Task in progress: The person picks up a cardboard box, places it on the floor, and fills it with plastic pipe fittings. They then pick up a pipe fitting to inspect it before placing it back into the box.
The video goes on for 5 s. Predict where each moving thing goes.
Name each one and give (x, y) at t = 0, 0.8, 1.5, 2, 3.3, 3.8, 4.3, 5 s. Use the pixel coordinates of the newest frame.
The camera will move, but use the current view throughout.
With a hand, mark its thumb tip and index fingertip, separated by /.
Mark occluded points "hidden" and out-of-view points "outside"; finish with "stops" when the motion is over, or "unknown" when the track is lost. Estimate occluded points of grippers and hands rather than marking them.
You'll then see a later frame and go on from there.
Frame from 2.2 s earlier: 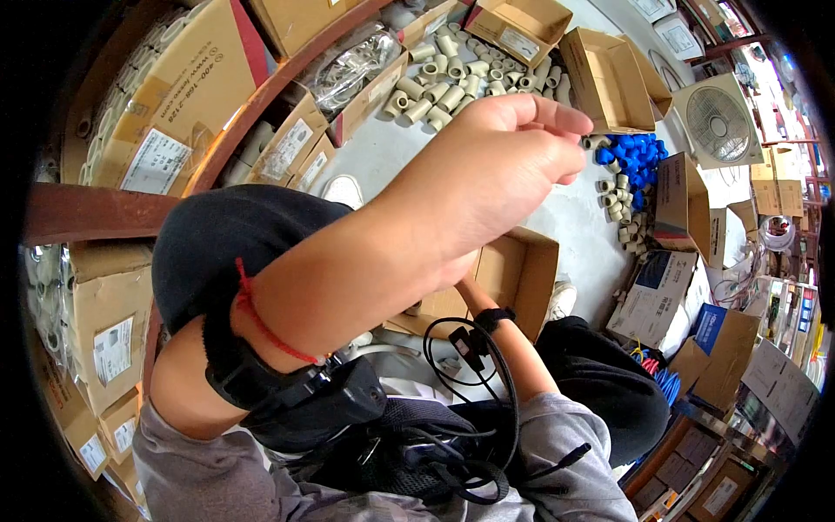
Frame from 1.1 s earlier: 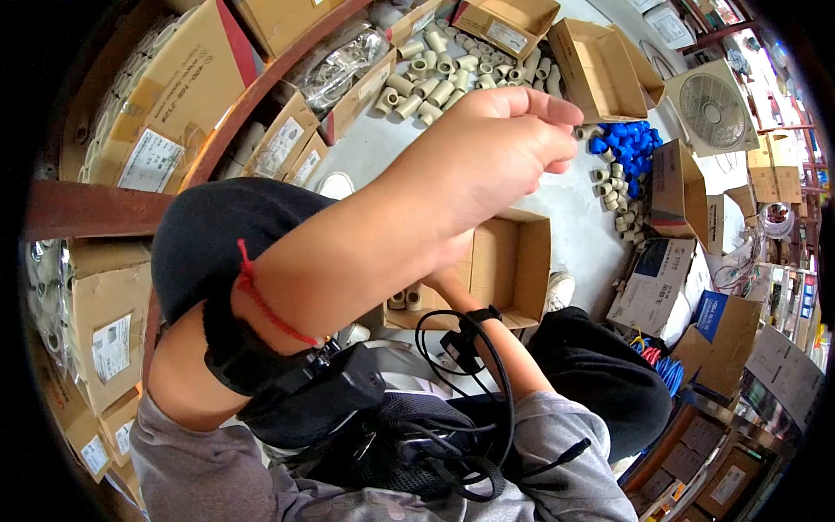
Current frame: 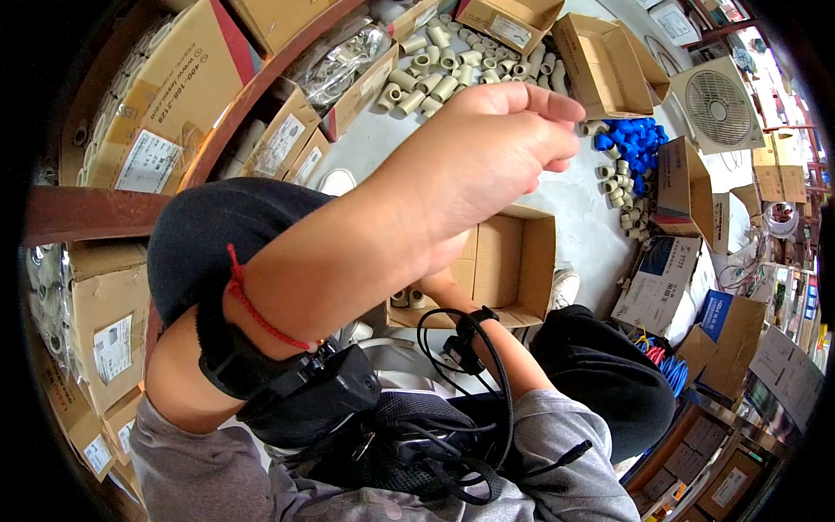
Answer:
left hand: (574, 147)/(575, 128) (564, 140)/(569, 126) (570, 143)/(575, 130) (578, 142)/(577, 126) (578, 142)/(579, 129) (581, 145)/(580, 133) (579, 146)/(587, 135) (589, 153)/(594, 143)
right hand: (406, 272)/(409, 257) (424, 241)/(427, 222) (423, 261)/(425, 260) (424, 244)/(422, 222) (425, 246)/(419, 224) (429, 249)/(427, 224) (428, 286)/(435, 292) (418, 296)/(433, 301)

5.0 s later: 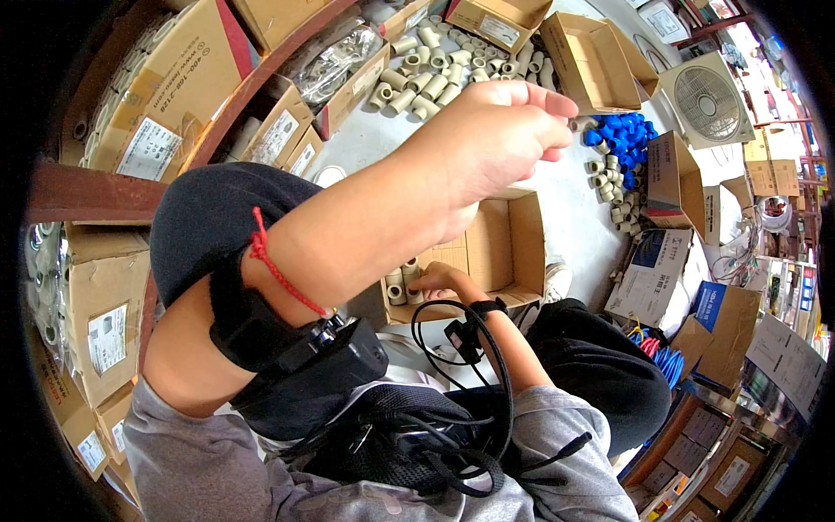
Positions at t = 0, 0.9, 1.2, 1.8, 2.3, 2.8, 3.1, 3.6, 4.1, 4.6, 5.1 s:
beige plastic tee pipe fitting: hidden hidden hidden hidden hidden hidden hidden (490, 152) (490, 152) (489, 144) (479, 172)
left hand: (567, 127)/(573, 120) (561, 125)/(570, 119) (561, 127)/(568, 118) (554, 126)/(553, 112) (554, 130)/(551, 117) (557, 135)/(553, 121) (555, 131)/(554, 120) (510, 117)/(511, 113) (476, 146)/(468, 161) (482, 133)/(477, 153) (464, 150)/(462, 149)
right hand: (411, 290)/(426, 295) (410, 256)/(416, 244) (410, 243)/(413, 226) (409, 238)/(412, 217) (405, 229)/(410, 216) (411, 238)/(415, 223) (406, 233)/(411, 217) (469, 170)/(474, 177) (507, 164)/(514, 147) (501, 150)/(504, 142) (488, 195)/(498, 192)

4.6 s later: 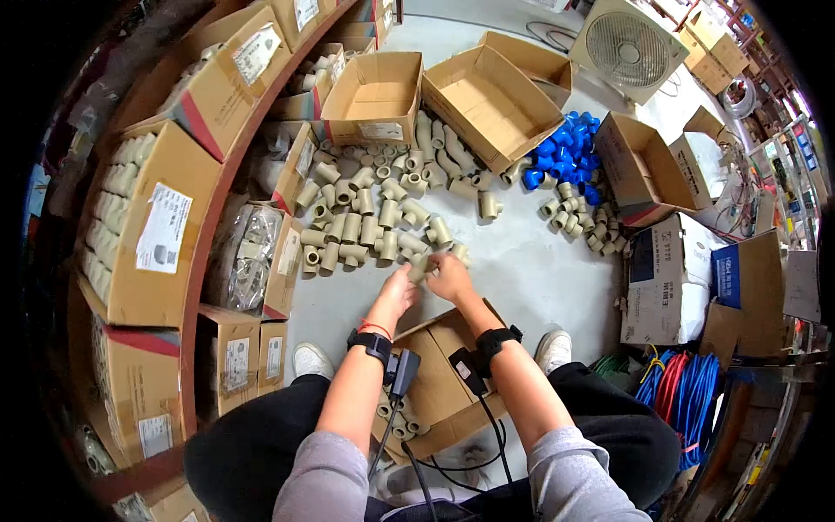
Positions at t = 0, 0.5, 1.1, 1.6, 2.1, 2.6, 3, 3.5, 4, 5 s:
beige plastic tee pipe fitting: (420, 268) (403, 329) (409, 375) (401, 364) (395, 367) (395, 371) (399, 373) (426, 413) stops
left hand: (407, 262)/(417, 277) (383, 313)/(384, 310) (386, 361)/(389, 358) (364, 358)/(376, 362) (337, 351)/(347, 349) (337, 353)/(348, 352) (339, 355)/(349, 354) (345, 354)/(354, 354) (342, 336)/(350, 335) (436, 254)/(440, 268)
right hand: (431, 274)/(433, 259) (420, 353)/(428, 346) (420, 389)/(421, 372) (406, 375)/(409, 363) (399, 380)/(404, 369) (404, 383)/(404, 371) (409, 383)/(404, 372) (431, 421)/(425, 411) (402, 370)/(417, 383) (459, 255)/(465, 248)

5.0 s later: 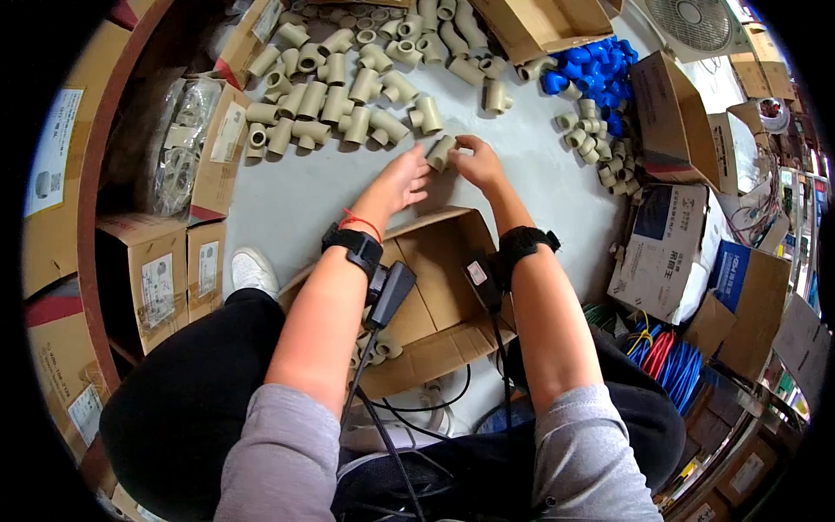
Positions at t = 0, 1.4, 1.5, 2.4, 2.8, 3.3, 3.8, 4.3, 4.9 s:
beige plastic tee pipe fitting: (441, 153) (407, 301) (409, 302) (374, 307) (365, 312) stops
left hand: (420, 143)/(422, 162) (374, 310)/(384, 302) (377, 311)/(388, 306) (355, 321)/(354, 314) (351, 320)/(351, 314) (361, 303)/(369, 309) (373, 287)/(389, 277) (327, 167)/(346, 157) (364, 101)/(372, 109)
right hand: (451, 149)/(459, 142) (420, 308)/(428, 317) (418, 306)/(427, 317) (377, 317)/(384, 305) (370, 323)/(377, 317) (379, 305)/(387, 303) (378, 309)/(390, 301) (454, 191)/(448, 169) (428, 131)/(417, 144)

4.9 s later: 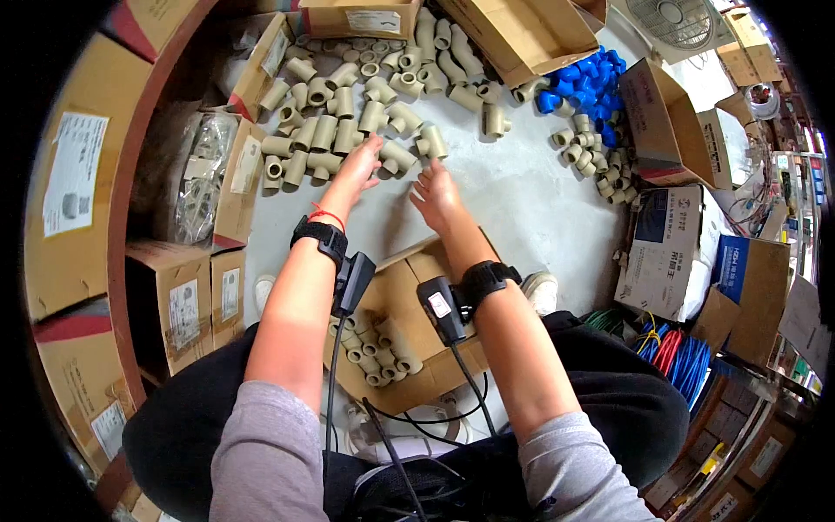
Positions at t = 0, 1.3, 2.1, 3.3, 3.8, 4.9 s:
beige plastic tee pipe fitting: (431, 142) (398, 195) hidden hidden outside outside
left hand: (375, 134)/(382, 140) (380, 172)/(389, 194) unknown
right hand: (434, 159)/(425, 171) (397, 240)/(434, 228) unknown

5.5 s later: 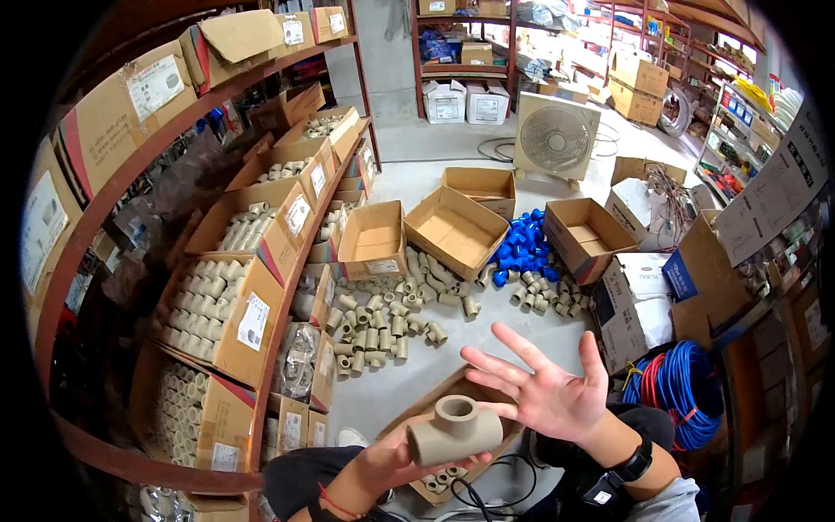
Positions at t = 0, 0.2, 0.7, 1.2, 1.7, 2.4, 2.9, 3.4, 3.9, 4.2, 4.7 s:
beige plastic tee pipe fitting: (454, 432) (466, 425) (471, 414) (471, 416) (473, 417) (453, 411) (423, 431) (420, 437) stops
left hand: (400, 451)/(476, 414) (441, 452)/(472, 399) (457, 435)/(466, 394) (461, 446)/(458, 391) (465, 450)/(460, 392) (444, 445)/(438, 389) (371, 390)/(376, 374) (368, 388)/(376, 372) (370, 382)/(380, 372) (362, 364)/(371, 358) (357, 369)/(368, 380)
right hand: (592, 326)/(498, 331) (557, 372)/(498, 362) (503, 413)/(491, 378) (495, 418)/(498, 394) (497, 421)/(500, 397) (478, 418)/(476, 396) (424, 440)/(415, 430) (423, 436)/(418, 429) (423, 435)/(410, 429) (425, 416)/(424, 414) (506, 336)/(503, 324)

